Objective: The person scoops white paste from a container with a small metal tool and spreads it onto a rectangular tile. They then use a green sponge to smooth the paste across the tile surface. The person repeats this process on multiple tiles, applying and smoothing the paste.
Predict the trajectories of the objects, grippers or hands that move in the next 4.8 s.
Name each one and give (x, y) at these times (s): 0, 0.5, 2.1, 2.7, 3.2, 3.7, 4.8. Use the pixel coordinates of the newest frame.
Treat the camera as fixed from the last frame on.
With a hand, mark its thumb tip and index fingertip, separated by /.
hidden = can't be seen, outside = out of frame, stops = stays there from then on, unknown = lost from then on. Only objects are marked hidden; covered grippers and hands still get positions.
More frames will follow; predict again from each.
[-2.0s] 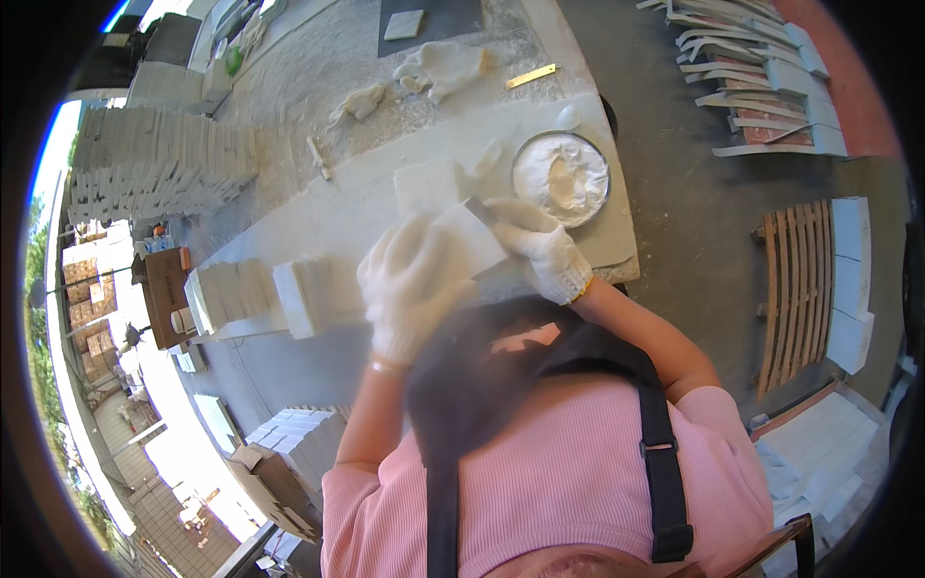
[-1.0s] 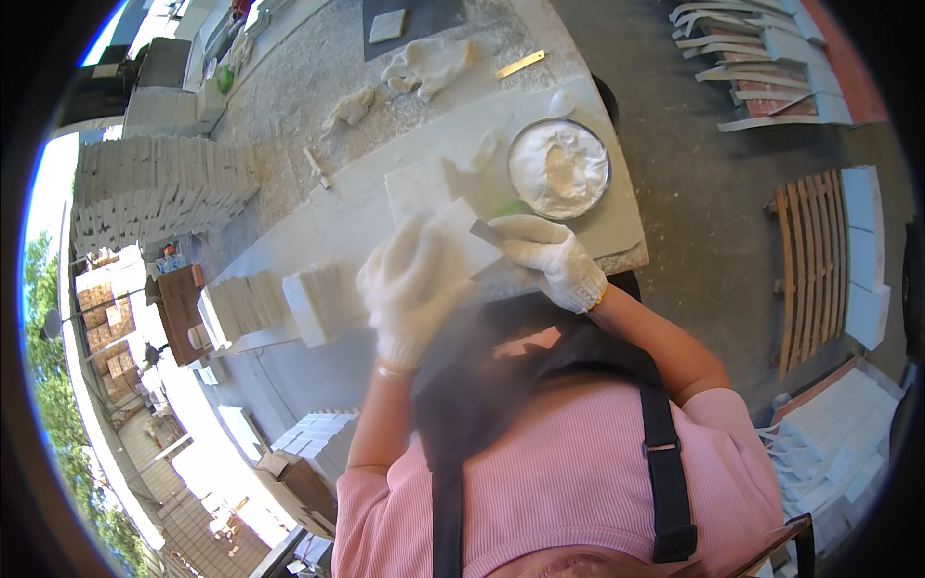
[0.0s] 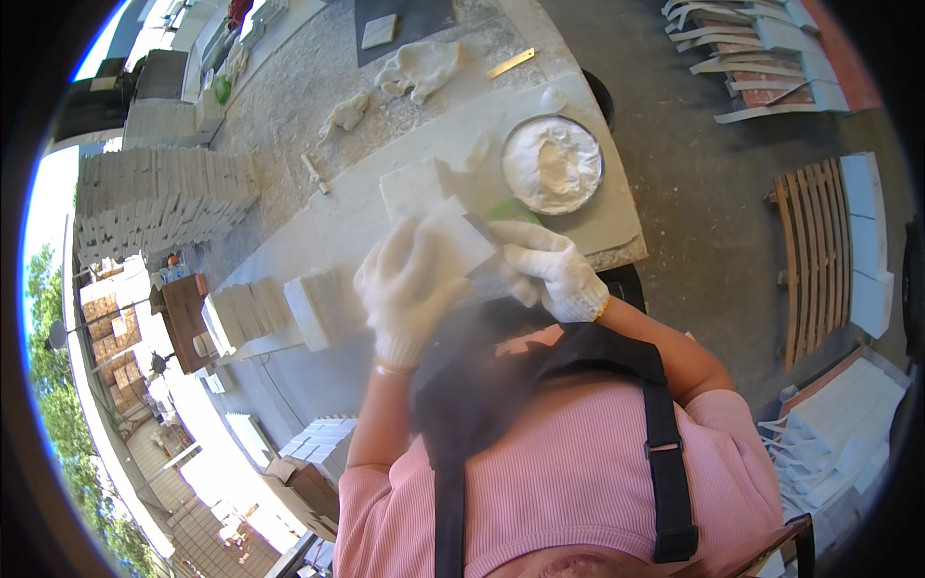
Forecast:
white rectangular marble tile: (445, 246) (445, 246) (444, 247) (449, 231) (459, 230) (460, 226) (457, 261)
small flat metal blade: (484, 230) (490, 233) (457, 223) (494, 182) (485, 204) (518, 254) (574, 178)
left hand: (467, 288)/(428, 234) (468, 289)/(429, 233) (423, 256)/(419, 229) (427, 233)/(435, 205) (444, 224)/(459, 191) (444, 220)/(457, 189) (458, 250)/(457, 217)
right hand: (509, 250)/(489, 232) (517, 262)/(497, 241) (494, 207)/(466, 196) (522, 184)/(496, 171) (516, 190)/(492, 181) (552, 240)/(530, 229) (520, 259)/(509, 226)

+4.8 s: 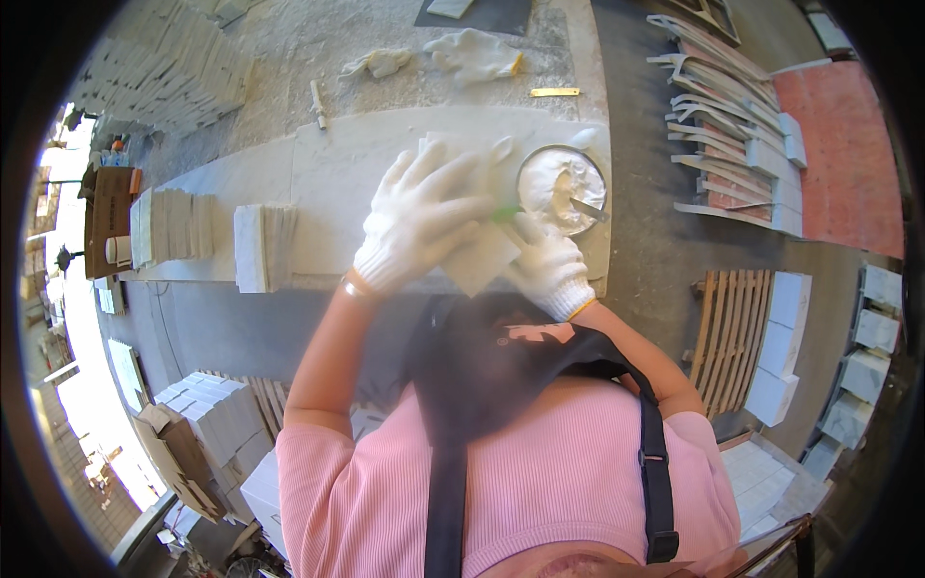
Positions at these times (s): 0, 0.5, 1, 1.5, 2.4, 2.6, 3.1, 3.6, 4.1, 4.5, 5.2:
green sponge block: (507, 217) (512, 223) (529, 238) (550, 256) (510, 261) (504, 229) (517, 252) (562, 238) (531, 224) (525, 217) (512, 231)
left hand: (470, 233)/(482, 202) (472, 217)/(459, 172) (479, 221)/(479, 180) (480, 218)/(485, 178) (480, 211)/(487, 179) (480, 210)/(486, 179) (478, 211)/(484, 177) (461, 251)/(439, 200) (485, 294)/(476, 208) stops
right hand: (503, 264)/(504, 230) (492, 272)/(492, 248) (516, 256)/(496, 216) (557, 269)/(554, 216) (529, 268)/(523, 202) (519, 247)/(517, 189) (525, 263)/(521, 204) (579, 236)/(575, 186) (534, 226)/(555, 176) (532, 224)/(553, 172) (523, 236)/(543, 178)

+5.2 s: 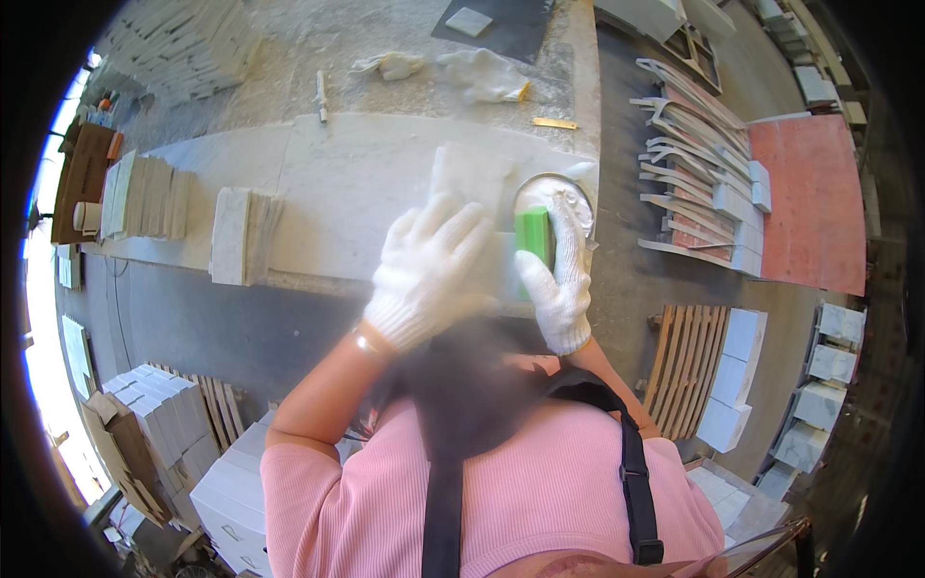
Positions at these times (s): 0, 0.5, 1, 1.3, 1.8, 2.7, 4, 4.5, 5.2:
green sponge block: (533, 247) (540, 240) (553, 257) (534, 244) (550, 255) hidden hidden hidden hidden
left hand: (486, 309)/(485, 225) (485, 307)/(482, 223) (484, 310)/(483, 225) (484, 309)/(484, 223) (484, 312)/(484, 227) (522, 316)/(539, 257) (342, 253)/(386, 248) (367, 253)/(401, 240) (402, 265)/(407, 233)
right hand: (528, 254)/(550, 202) (539, 242)/(551, 200) (553, 253)/(559, 216) (536, 245)/(549, 205) (541, 254)/(554, 211) (516, 269)/(514, 239) (498, 269)/(507, 247) (525, 269)/(546, 224) (558, 258)/(550, 228)

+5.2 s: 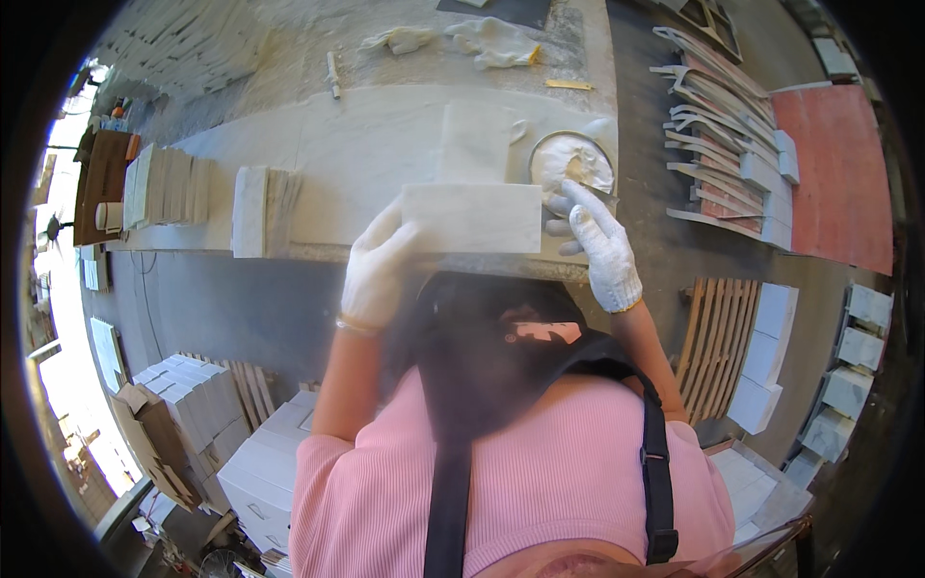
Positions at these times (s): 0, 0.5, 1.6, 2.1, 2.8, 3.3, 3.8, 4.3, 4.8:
white rectangular marble tile: (471, 218) (483, 213) (539, 206) (537, 204) (502, 200) (477, 200) (458, 201) stops
left hand: (415, 222)/(422, 194) (403, 149)/(442, 129) (540, 204)/(551, 152) (533, 185)/(546, 133) (509, 184)/(513, 149) (506, 183)/(519, 154) (397, 199)/(376, 162) (409, 198)/(399, 172) (388, 196)/(399, 177)
right hand: (577, 213)/(569, 185) (534, 265)/(520, 222) (551, 259)/(546, 214) (554, 266)/(548, 222) (539, 255)/(529, 224) (552, 223)/(543, 207) (544, 217)/(534, 207) (540, 175)/(536, 155) (581, 198)/(572, 181)

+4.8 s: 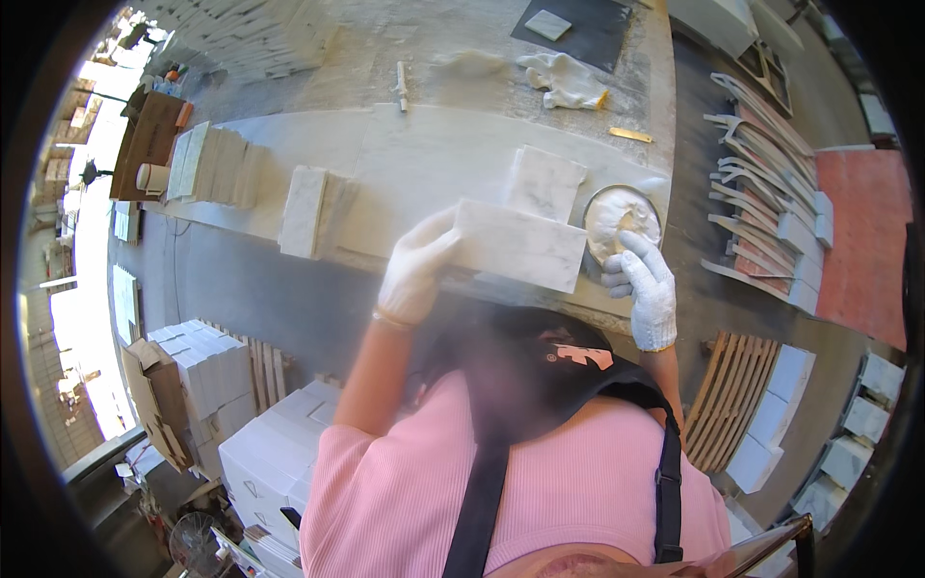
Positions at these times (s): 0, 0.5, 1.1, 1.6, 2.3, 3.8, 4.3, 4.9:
white rectangular marble tile: (519, 246) (395, 208) (420, 211) stops
white rectangular marble tile: (542, 191) (542, 191) (542, 191) (542, 191) (542, 191) (561, 225) (573, 259) (624, 283)
left hand: (448, 227)/(460, 207) (379, 240)/(379, 230) (458, 236)/(453, 198) (573, 209)/(576, 154) (450, 281)/(452, 260) (471, 246)/(455, 204) (493, 246)/(509, 218) (512, 296)/(522, 268)
right hand: (628, 255)/(622, 235) (623, 265)/(618, 246) (616, 259)/(609, 241) (628, 260)/(620, 241) (595, 252)/(585, 230) (584, 243)/(574, 225) (616, 218)/(586, 206) (613, 283)/(609, 238)

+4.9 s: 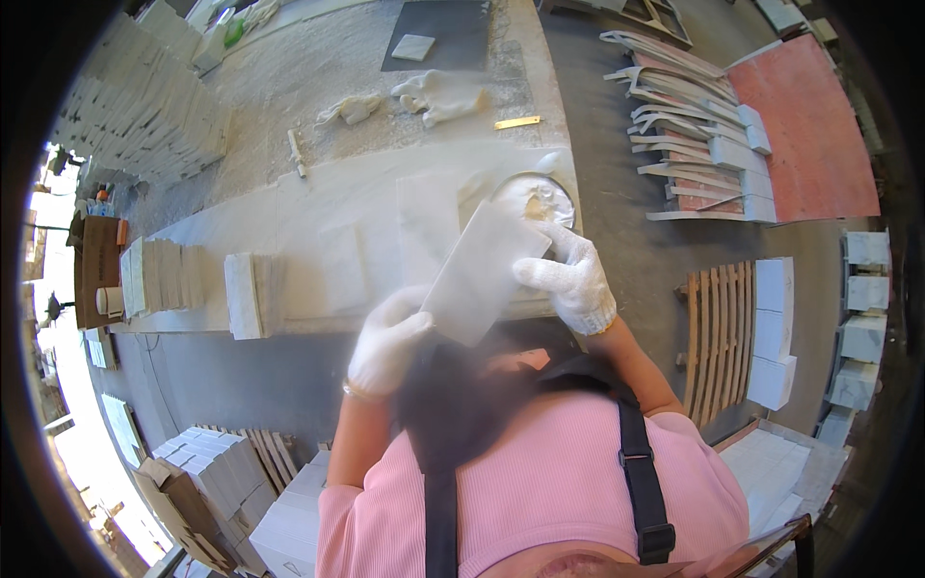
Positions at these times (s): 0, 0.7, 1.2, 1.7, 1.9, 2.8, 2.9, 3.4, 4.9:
white rectangular marble tile: (484, 273) (534, 267) (534, 262) (521, 257) (519, 253) (525, 241) stops
small flat metal blade: hidden (565, 227) (554, 231) (557, 213) (555, 212) (582, 206) (580, 206) (581, 204) (559, 211)
left hand: (430, 317)/(440, 287) (532, 270)/(531, 248) (526, 269)/(522, 251) (516, 261)/(508, 245) (515, 256)/(509, 241) (523, 240)/(517, 223) (522, 240)/(516, 223) (522, 240)/(517, 220) (530, 241)/(527, 227)
right hand: (519, 271)/(506, 230) (581, 247)/(576, 224) (548, 239)/(545, 231) (568, 215)/(568, 210) (562, 214)/(562, 212) (609, 210)/(601, 197) (606, 213)/(597, 198) (610, 214)/(603, 200) (592, 211)/(582, 200)

